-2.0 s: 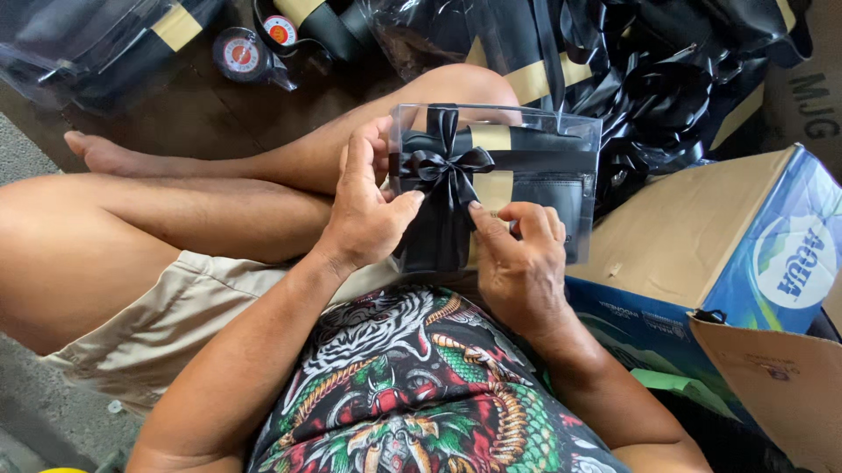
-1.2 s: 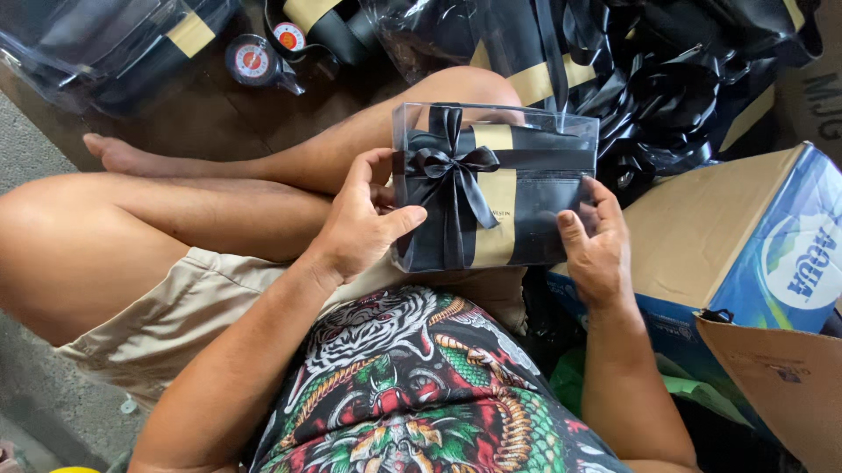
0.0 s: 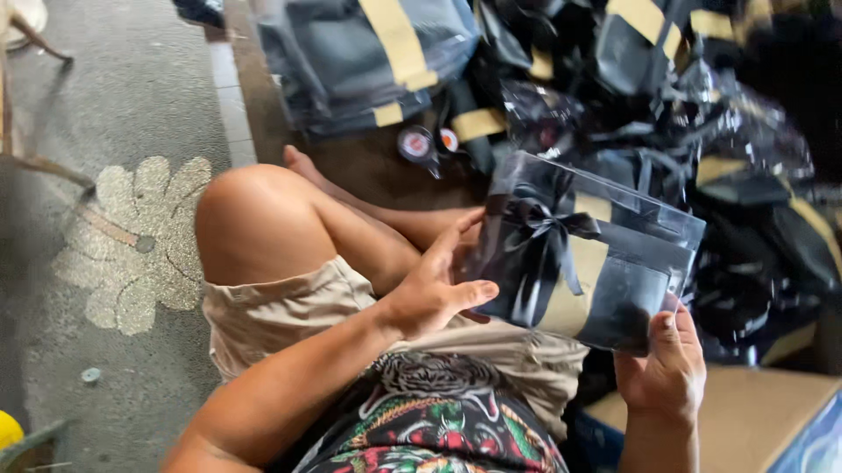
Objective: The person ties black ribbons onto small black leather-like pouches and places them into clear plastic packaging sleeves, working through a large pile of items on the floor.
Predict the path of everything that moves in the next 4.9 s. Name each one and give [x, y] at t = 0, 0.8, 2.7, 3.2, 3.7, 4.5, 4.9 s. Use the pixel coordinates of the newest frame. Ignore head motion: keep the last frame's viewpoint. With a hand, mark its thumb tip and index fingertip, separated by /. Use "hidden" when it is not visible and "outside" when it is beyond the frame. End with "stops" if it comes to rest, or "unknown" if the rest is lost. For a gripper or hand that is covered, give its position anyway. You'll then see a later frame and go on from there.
clear gift box with black pouch and ribbon bow: [583, 252] outside hidden hidden hidden hidden hidden
clear gift box with black pouch and black ribbon: hidden hidden outside outside outside [605, 240] [580, 296]
left hand: [494, 286]/[491, 214] outside unknown
right hand: [669, 310]/[655, 284] [579, 237]/[600, 225] [767, 196]/[762, 203] outside outside [690, 327]/[680, 309] [617, 337]/[646, 307]

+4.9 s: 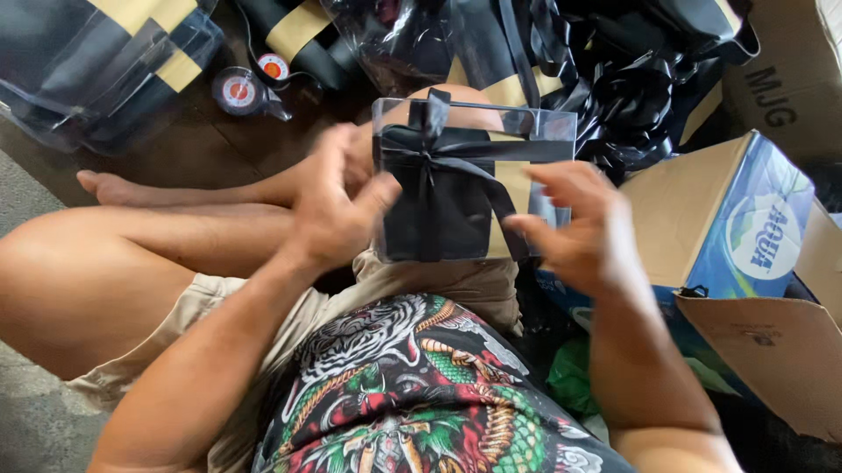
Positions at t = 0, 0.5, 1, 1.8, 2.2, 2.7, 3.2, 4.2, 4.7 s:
left hand: [395, 181]/[370, 122] [417, 127]/[413, 143] [416, 141]/[410, 145] [394, 152]/[404, 151] [404, 157]/[409, 164] [414, 154]/[421, 160] [452, 146]/[456, 147] [440, 145]/[452, 135] [444, 142]/[444, 141]
right hand: [514, 209]/[529, 166] [487, 164]/[484, 176] [489, 191]/[487, 179] [495, 182]/[489, 177] [474, 198]/[464, 170] [464, 213]/[453, 194] [469, 175]/[462, 170] [482, 160]/[474, 149] [472, 167]/[466, 155]

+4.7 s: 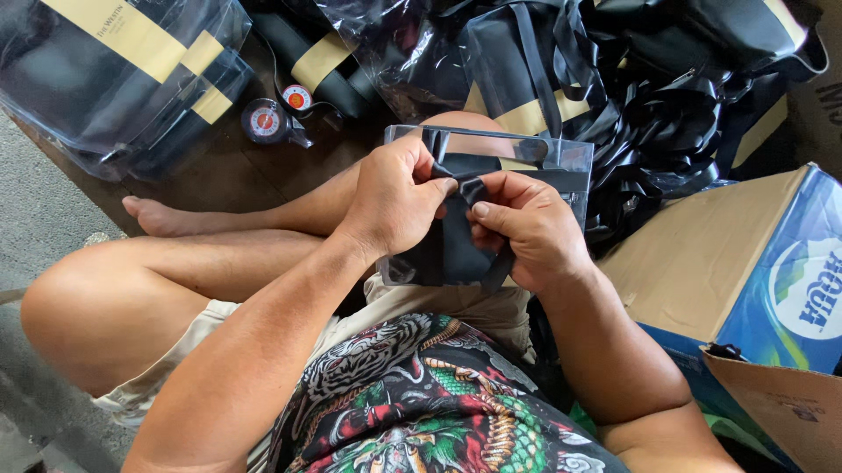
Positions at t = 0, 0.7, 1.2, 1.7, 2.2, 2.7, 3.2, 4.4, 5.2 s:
clear gift box with black pouch and black ribbon: [484, 208] [484, 209] [483, 211] [482, 211] [481, 212] [478, 212] [480, 211] [490, 220] [466, 207]
left hand: [444, 180]/[444, 180] [449, 193]/[453, 183] [448, 188]/[448, 179] [439, 201]/[453, 183] [431, 193]/[456, 177] [435, 180]/[448, 177] [437, 178]/[428, 179] [423, 198]/[421, 196] [425, 192]/[417, 209]
right hand: [473, 205]/[468, 192] [487, 186]/[472, 186] [470, 195]/[465, 191] [451, 198]/[441, 190] [442, 201]/[441, 191] [444, 201]/[447, 176] [447, 171]/[439, 175] [444, 221]/[435, 219] [442, 194]/[434, 172]

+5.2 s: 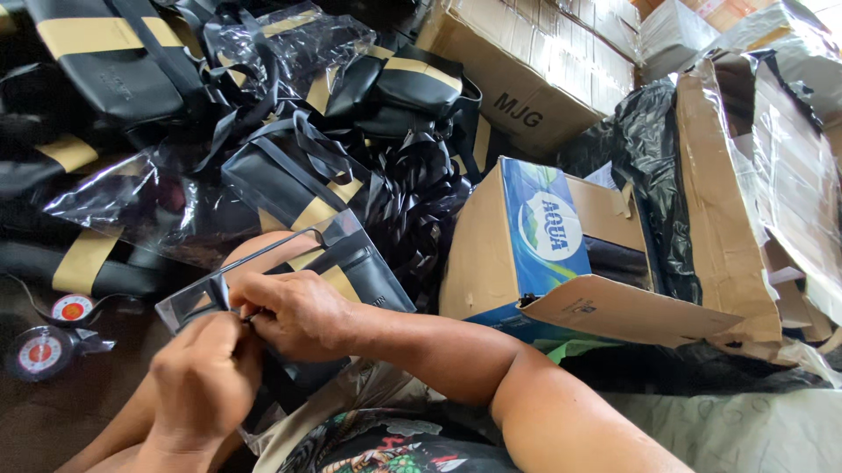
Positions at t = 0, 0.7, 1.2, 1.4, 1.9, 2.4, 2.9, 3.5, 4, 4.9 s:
left hand: [244, 325]/[244, 344] [242, 315]/[247, 336] [244, 316]/[247, 340] [252, 314]/[254, 342] [225, 325]/[226, 341] [251, 314]/[252, 317] [227, 328]/[237, 319] [227, 330]/[228, 330] [219, 338]/[237, 337] [244, 337]/[222, 334]
right hand: [260, 318]/[241, 305] [258, 311]/[232, 291] [256, 304]/[230, 304] [250, 302]/[247, 317] [250, 311]/[256, 313] [267, 300]/[259, 304] [281, 292]/[282, 301] [260, 310]/[224, 265] [261, 319]/[268, 329] [262, 348]/[253, 338]

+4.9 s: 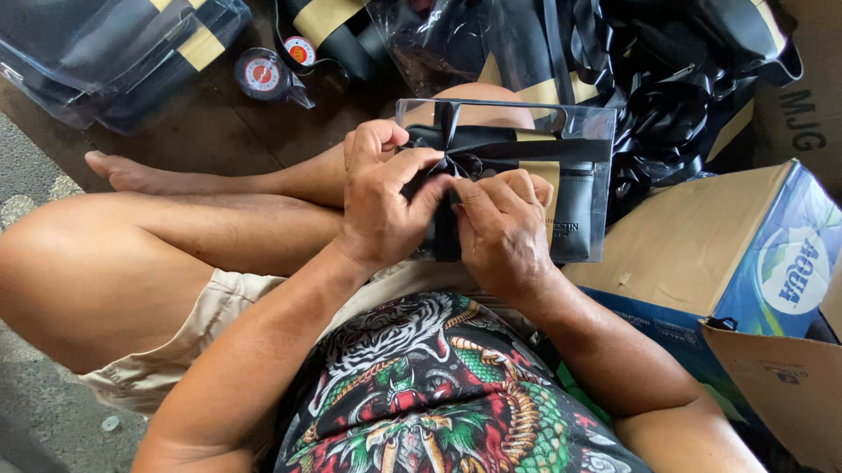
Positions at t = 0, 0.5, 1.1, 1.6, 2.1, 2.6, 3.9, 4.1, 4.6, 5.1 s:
left hand: [456, 177]/[438, 161] [436, 189]/[439, 181] [437, 182]/[405, 145] [436, 164]/[408, 131] [437, 164]/[414, 146] [445, 183]/[453, 175] [439, 155]/[434, 149] [433, 157]/[432, 149] [438, 153]/[440, 140] [436, 149]/[442, 145]
right hand: [456, 197]/[456, 183] [461, 193]/[447, 174] [465, 203]/[445, 184] [473, 177]/[471, 151] [465, 161]/[461, 139] [475, 161]/[469, 142] [482, 154]/[473, 139] [483, 157]/[473, 144] [481, 159]/[472, 142] [477, 159]/[471, 144]

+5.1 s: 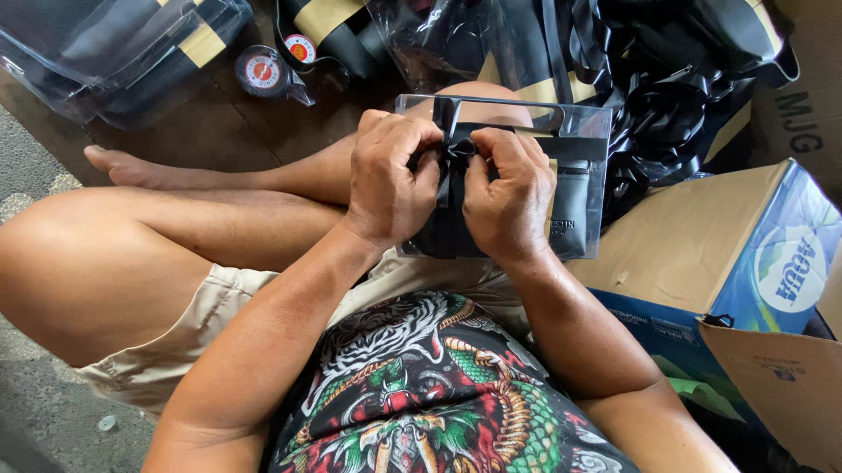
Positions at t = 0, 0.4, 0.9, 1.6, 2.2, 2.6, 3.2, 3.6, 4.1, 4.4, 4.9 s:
left hand: [436, 145]/[441, 141] [432, 144]/[441, 140] [431, 144]/[438, 140] [424, 141]/[437, 139] [425, 145]/[424, 152] [434, 148]/[434, 148] [428, 145]/[439, 140] [428, 143]/[434, 134] [420, 144]/[419, 142] [420, 146]/[424, 140] [419, 150]/[419, 142]
right hand: [476, 156]/[470, 140] [480, 151]/[470, 140] [481, 152]/[473, 149] [481, 156]/[478, 151] stops

